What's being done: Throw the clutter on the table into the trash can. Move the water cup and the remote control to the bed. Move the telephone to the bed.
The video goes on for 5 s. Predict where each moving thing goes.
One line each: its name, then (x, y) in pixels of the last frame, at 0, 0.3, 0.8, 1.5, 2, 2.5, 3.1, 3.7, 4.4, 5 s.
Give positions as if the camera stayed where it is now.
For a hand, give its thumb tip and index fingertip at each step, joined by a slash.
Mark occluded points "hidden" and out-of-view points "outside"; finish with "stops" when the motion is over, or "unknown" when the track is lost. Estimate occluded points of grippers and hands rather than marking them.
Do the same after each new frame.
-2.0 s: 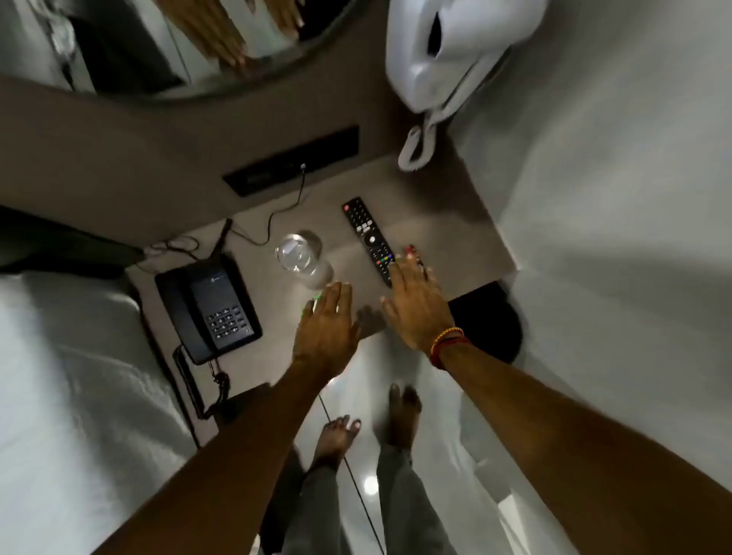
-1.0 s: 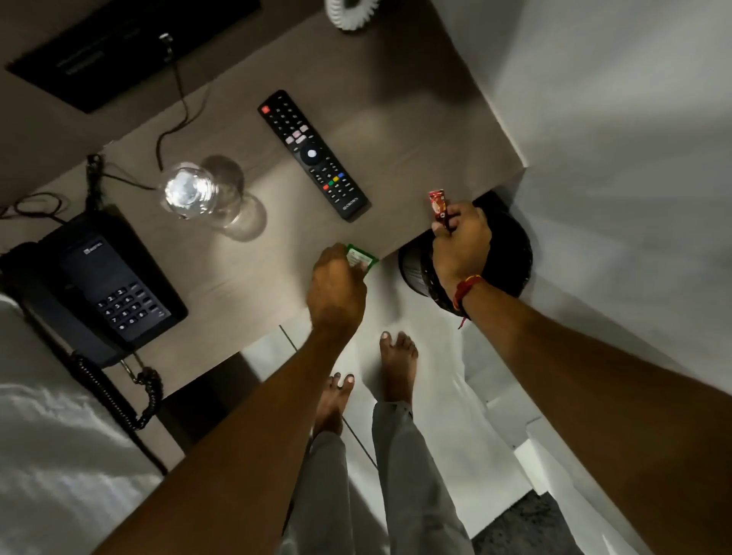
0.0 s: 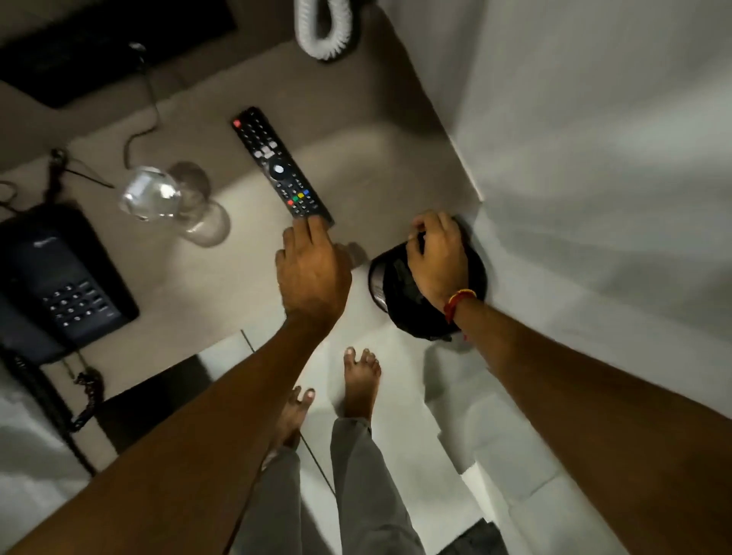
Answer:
clear drinking glass: (160, 197) (160, 197) (181, 216) outside outside outside outside outside hidden hidden
black remote control: (280, 169) (280, 169) (278, 186) outside outside outside stops
black corded telephone: (60, 284) (60, 284) (60, 284) (60, 284) (60, 284) (60, 284) (50, 280) outside outside outside
left hand: (339, 248)/(321, 224) (241, 218)/(194, 176) (202, 239)/(152, 195) outside outside outside (2, 294)/(0, 309) outside outside outside
right hand: (416, 238)/(416, 229) (288, 202)/(313, 158) (280, 216)/(297, 205) outside outside outside (50, 272)/(101, 271) outside outside outside

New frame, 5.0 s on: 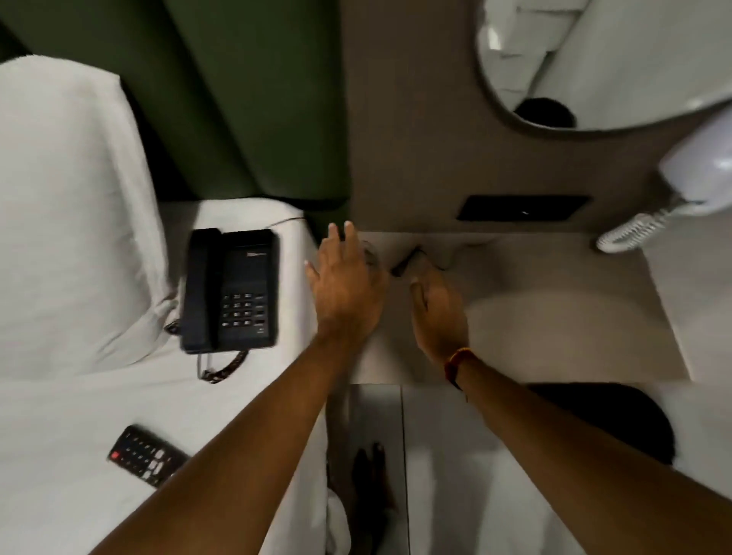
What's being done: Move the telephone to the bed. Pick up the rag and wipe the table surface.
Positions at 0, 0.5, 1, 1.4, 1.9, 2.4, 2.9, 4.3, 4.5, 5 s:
red folded rag: hidden outside outside outside (722, 491) (399, 348) (396, 333) (502, 310) (519, 270) (574, 296)
left hand: (379, 263)/(346, 224) outside outside outside (653, 427)/(652, 438) (385, 346)/(380, 344) (387, 350)/(365, 329) (441, 326)/(419, 307) (458, 332)/(440, 308) (498, 333)/(484, 307)
right hand: (418, 282)/(421, 268) outside outside outside (686, 443)/(667, 438) (410, 344)/(417, 324) (383, 347)/(380, 321) (492, 329)/(481, 301) (497, 290)/(496, 262) (550, 316)/(548, 285)

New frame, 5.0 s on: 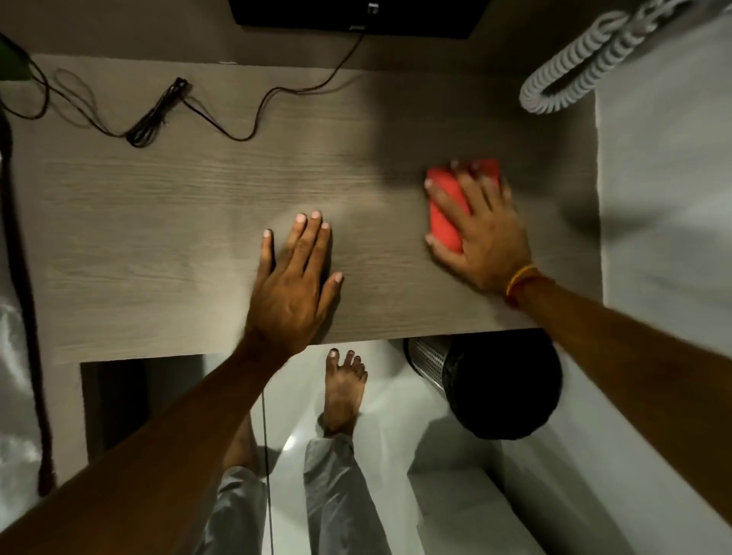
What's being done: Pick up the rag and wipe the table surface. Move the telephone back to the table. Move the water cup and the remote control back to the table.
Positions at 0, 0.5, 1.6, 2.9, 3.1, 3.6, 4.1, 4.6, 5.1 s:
black corded telephone: outside outside outside outside (41, 279) (132, 207) (127, 171) (120, 177) (120, 177)
red folded rag: (463, 204) (497, 259) (316, 310) stops
left hand: (334, 268)/(316, 222) (341, 267)/(315, 223) outside outside outside (72, 229)/(14, 193) (76, 215)/outside outside outside
right hand: (429, 235)/(434, 181) (458, 282)/(474, 232) outside outside outside/(75, 242) (87, 241)/(169, 182) (123, 184)/(176, 135) outside outside

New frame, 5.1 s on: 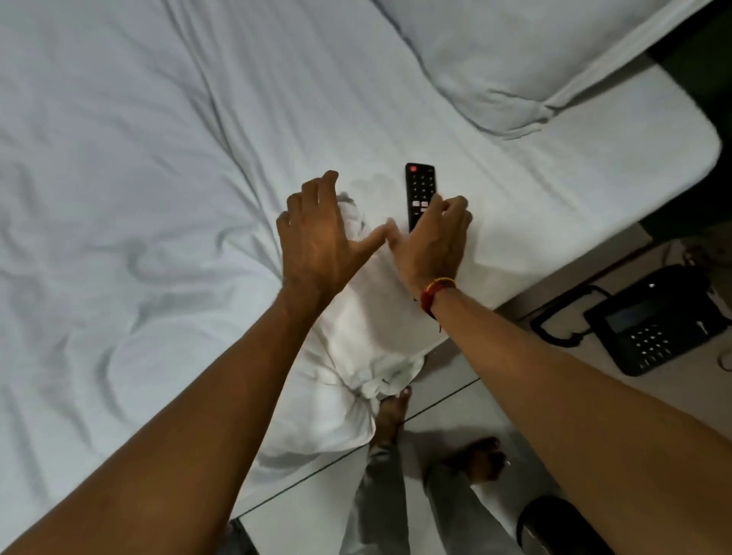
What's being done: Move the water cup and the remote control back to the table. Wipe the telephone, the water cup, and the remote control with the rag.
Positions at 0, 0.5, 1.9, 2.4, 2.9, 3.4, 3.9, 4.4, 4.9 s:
clear drinking glass: (348, 217) (409, 204) outside outside outside stops
black remote control: (423, 208) (482, 221) outside outside outside stops
red folded rag: (636, 463) (636, 463) (636, 463) (636, 463) (634, 459) (690, 396) (667, 296) (707, 329) (655, 345)
left hand: (388, 229)/(333, 184) (444, 224)/(409, 179) outside outside (715, 391)/(691, 316) (620, 371)/(607, 303) (603, 363)/(601, 306) (599, 363)/(602, 305) (596, 364)/(599, 305)
right hand: (389, 219)/(430, 208) (461, 212)/(489, 205) outside outside (655, 447)/(680, 439) (707, 390)/(726, 383) (653, 321)/(664, 282) outside (647, 369)/(646, 335)

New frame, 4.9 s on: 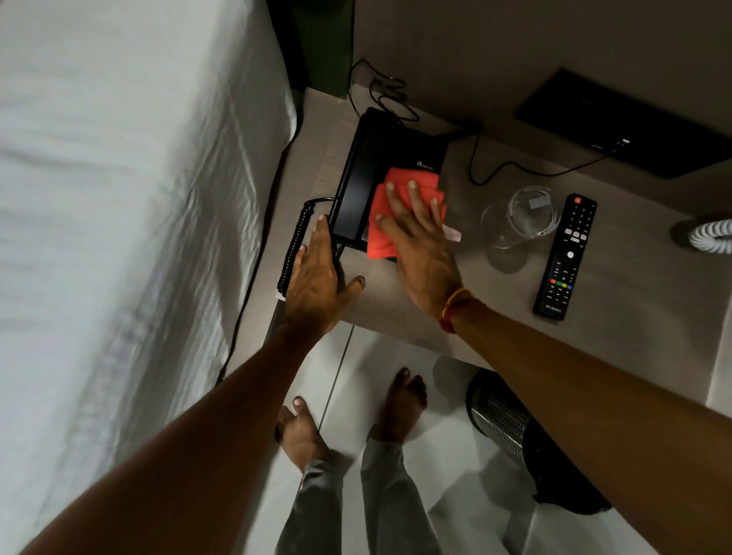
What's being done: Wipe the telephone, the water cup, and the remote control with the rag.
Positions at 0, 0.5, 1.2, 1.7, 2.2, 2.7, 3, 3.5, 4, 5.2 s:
clear drinking glass: (526, 215) (526, 215) (526, 215) (539, 210) (540, 189) (526, 206) (540, 209) (539, 201) (515, 200) (507, 221)
black remote control: (566, 256) (566, 256) (566, 256) (566, 256) (566, 256) (566, 256) (566, 256) (566, 256) (566, 256) (582, 259)
red folded rag: (405, 213) (422, 174) (606, 201) (639, 216) (593, 205) (591, 204) (589, 181) (602, 192) (618, 258) (603, 259)
left hand: (364, 280)/(320, 220) (363, 282)/(319, 219) (498, 264)/(471, 198) (554, 247)/(521, 197) (572, 204)/(534, 175) (546, 205)/(533, 195) (567, 207)/(568, 198) (564, 199)/(553, 195) (548, 211)/(515, 184) (579, 239)/(573, 247)
right hand: (404, 249)/(379, 215) (421, 206)/(408, 158) (637, 190)/(615, 177) (630, 208)/(631, 196) (604, 258)/(592, 195) (601, 248)/(602, 185) (585, 231)/(585, 168) (590, 229)/(588, 177) (628, 257)/(630, 233) (590, 274)/(610, 244)

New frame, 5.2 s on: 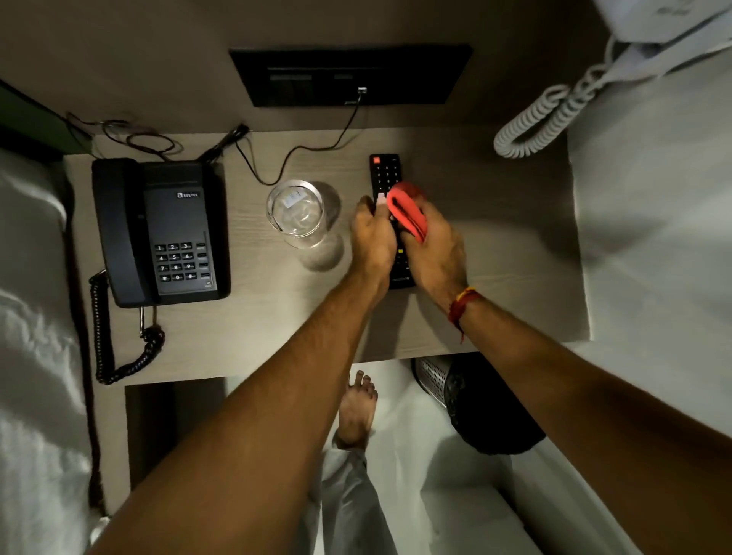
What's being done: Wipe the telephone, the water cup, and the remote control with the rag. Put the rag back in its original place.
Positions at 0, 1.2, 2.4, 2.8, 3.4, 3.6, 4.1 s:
black remote control: (391, 220) (386, 211) (400, 233) (394, 231) stops
red folded rag: (406, 213) (417, 275) (476, 253) (435, 235) (578, 367) outside outside
left hand: (381, 200)/(390, 207) (371, 198)/(414, 215) (387, 219)/(404, 229) (388, 221)/(389, 221) (590, 336)/(578, 329) outside outside
right hand: (401, 232)/(412, 193) (449, 298)/(407, 255) (484, 243)/(472, 239) (458, 219)/(441, 216) (613, 367)/(592, 346) outside outside

